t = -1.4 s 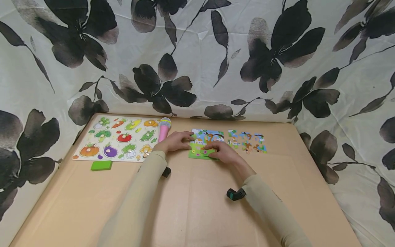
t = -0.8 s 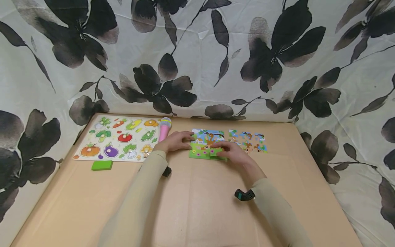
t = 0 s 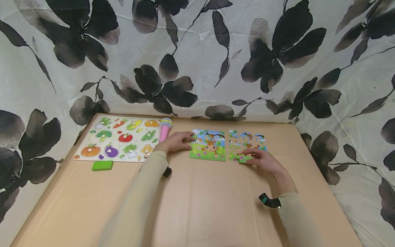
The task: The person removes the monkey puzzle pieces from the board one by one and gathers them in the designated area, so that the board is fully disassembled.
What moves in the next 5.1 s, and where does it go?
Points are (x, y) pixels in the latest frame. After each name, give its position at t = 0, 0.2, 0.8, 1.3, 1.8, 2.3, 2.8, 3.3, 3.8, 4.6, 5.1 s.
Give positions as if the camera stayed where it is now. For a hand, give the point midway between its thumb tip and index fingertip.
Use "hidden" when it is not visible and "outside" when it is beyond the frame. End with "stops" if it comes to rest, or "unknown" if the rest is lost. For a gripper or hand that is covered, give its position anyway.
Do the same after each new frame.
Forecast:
right hand: (244, 157) (249, 159) (249, 159) (250, 159) (247, 152) (226, 148) (218, 148) (215, 153) (213, 154) stops

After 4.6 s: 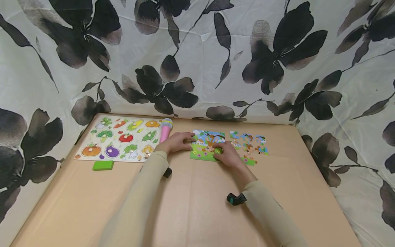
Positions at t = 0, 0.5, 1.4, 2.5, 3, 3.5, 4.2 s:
green puzzle corner piece: (218, 151) (218, 151) (217, 151) (245, 160) (265, 163) stops
right hand: (212, 152) (212, 153) (211, 152) (244, 161) (265, 164) stops

